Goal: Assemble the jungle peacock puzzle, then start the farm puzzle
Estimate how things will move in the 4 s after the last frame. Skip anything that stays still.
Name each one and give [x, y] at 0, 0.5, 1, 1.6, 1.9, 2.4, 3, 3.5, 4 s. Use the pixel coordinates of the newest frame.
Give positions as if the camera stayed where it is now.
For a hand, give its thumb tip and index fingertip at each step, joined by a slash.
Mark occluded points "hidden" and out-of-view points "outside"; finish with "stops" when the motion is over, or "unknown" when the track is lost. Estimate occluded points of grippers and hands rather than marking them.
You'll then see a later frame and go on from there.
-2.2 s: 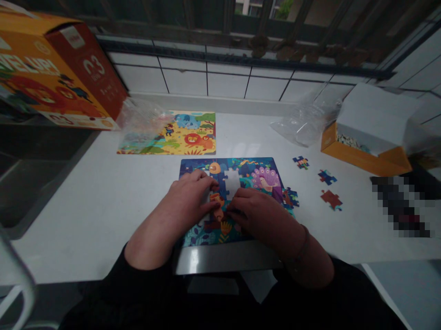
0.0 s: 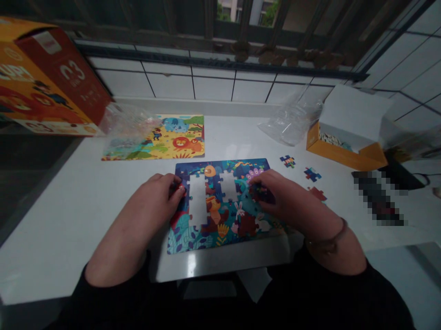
blue and brown puzzle piece: [258, 192] [243, 190] [223, 187] [201, 181] [201, 182] [205, 183] stops
dark brown puzzle piece: [247, 225] [247, 225] [247, 225] [247, 225] [247, 225] [247, 225] [251, 221] [241, 210] [240, 203]
left hand: [182, 187]/[180, 186] [185, 189]/[186, 188] [180, 185]/[184, 189] [189, 189]/[195, 188] stops
right hand: [263, 200]/[251, 187] [244, 196]/[240, 182] [227, 192]/[222, 184] [209, 188]/[205, 191] [207, 188]/[204, 192] [240, 178]/[235, 178] [254, 227]/[248, 216] [247, 220]/[239, 201] [247, 213]/[235, 200]

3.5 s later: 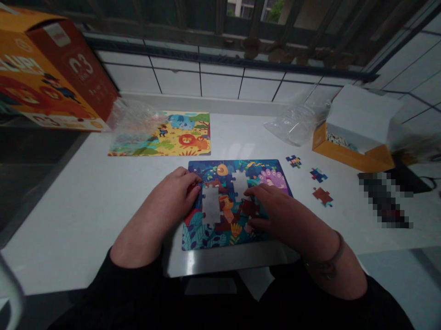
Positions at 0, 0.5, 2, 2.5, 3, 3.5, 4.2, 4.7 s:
dark brown puzzle piece: [249, 208] [248, 202] [228, 192] [211, 196] [208, 197] [210, 196] stops
left hand: [197, 186]/[201, 185] [197, 187]/[201, 186] [197, 189]/[200, 186] [196, 189]/[201, 187] [199, 191]/[200, 187] [200, 192]/[205, 194] [209, 197]/[204, 196] [209, 196]/[203, 197]
right hand: [254, 219]/[245, 199] [254, 212]/[242, 198] [220, 191]/[221, 189] [209, 188]/[212, 187] [211, 186]/[214, 192] [216, 196]/[217, 196] [290, 163]/[294, 163] [291, 164]/[297, 159]

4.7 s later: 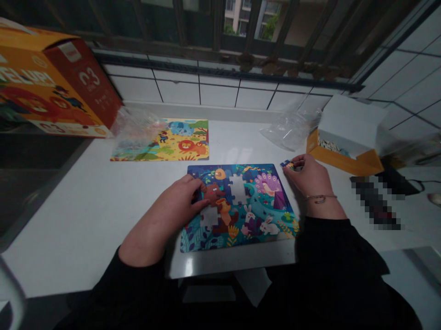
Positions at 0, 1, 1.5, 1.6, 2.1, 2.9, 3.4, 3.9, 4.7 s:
blue and yellow puzzle piece: [288, 165] [236, 182] stops
blue and teal puzzle piece: [311, 179] [311, 179] [311, 179] [311, 179] [310, 175] [222, 214] [248, 203] [254, 196] [248, 196]
left hand: [208, 199]/[201, 200] [208, 200]/[201, 199] [209, 199]/[202, 199] [209, 199]/[202, 199] [211, 197]/[201, 199] [198, 197]/[203, 197] stops
right hand: [286, 168]/[292, 163] [238, 186]/[234, 186] [238, 187]/[232, 189] [244, 183]/[238, 182] [306, 180]/[309, 176] [223, 224]/[210, 199] [253, 213]/[233, 188] [260, 203]/[245, 186] [250, 205]/[241, 192]

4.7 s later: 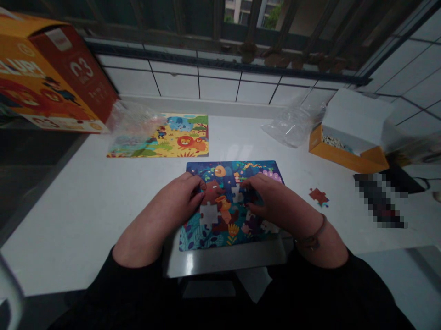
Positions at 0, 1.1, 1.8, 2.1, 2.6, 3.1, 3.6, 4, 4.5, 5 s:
blue and teal puzzle piece: [248, 193] [242, 192] [239, 194] [238, 194] [239, 194] [239, 194] hidden hidden hidden hidden
reddish brown puzzle piece: [318, 196] [318, 196] [318, 196] [318, 196] [315, 194] [313, 192] [228, 211] [225, 210] [223, 211] [220, 213]
right hand: [250, 203]/[241, 189] [248, 202]/[238, 190] [249, 199]/[235, 203] [246, 206]/[234, 208] [273, 186]/[272, 186] [310, 196]/[311, 190] [231, 214]/[222, 202] [233, 215]/[225, 201] [242, 207]/[224, 198] [230, 212]/[218, 205]

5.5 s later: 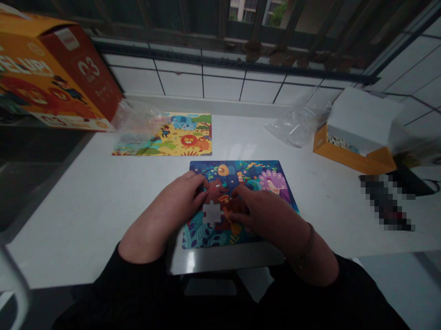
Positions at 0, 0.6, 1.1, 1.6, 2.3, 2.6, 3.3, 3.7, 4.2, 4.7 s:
blue jungle peacock puzzle: [238, 200] [238, 200] [238, 200] [238, 200] [238, 200] [238, 200] [241, 199] [240, 199] [261, 193] [268, 155]
reddish brown puzzle piece: [234, 207] [233, 209] [213, 211] [210, 210] [209, 211] [210, 211] hidden hidden hidden hidden
left hand: [202, 194]/[205, 194] [202, 194]/[205, 194] [203, 194]/[206, 193] [203, 193]/[206, 194] [203, 194]/[206, 194] [204, 191]/[204, 194] [212, 162]/[214, 156] [199, 166]/[194, 170] [219, 179]/[215, 181] [227, 190]/[228, 184]
right hand: [231, 213]/[236, 202] [242, 214]/[232, 209] [220, 217]/[208, 210] [218, 217]/[205, 205] [212, 243]/[202, 209] [224, 235]/[214, 224] [238, 235]/[215, 216] [242, 235]/[221, 216] [269, 221]/[251, 205] [270, 179]/[258, 168]

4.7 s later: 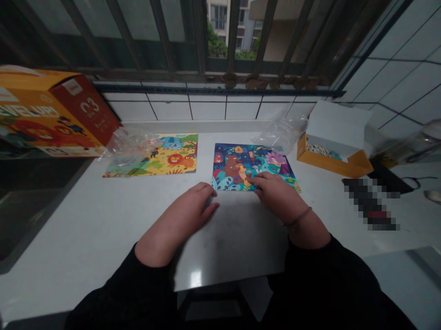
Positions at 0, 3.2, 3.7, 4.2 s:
blue jungle peacock puzzle: [252, 168] [244, 147] stops
bag of farm puzzle pieces: [322, 151] hidden [308, 140] hidden

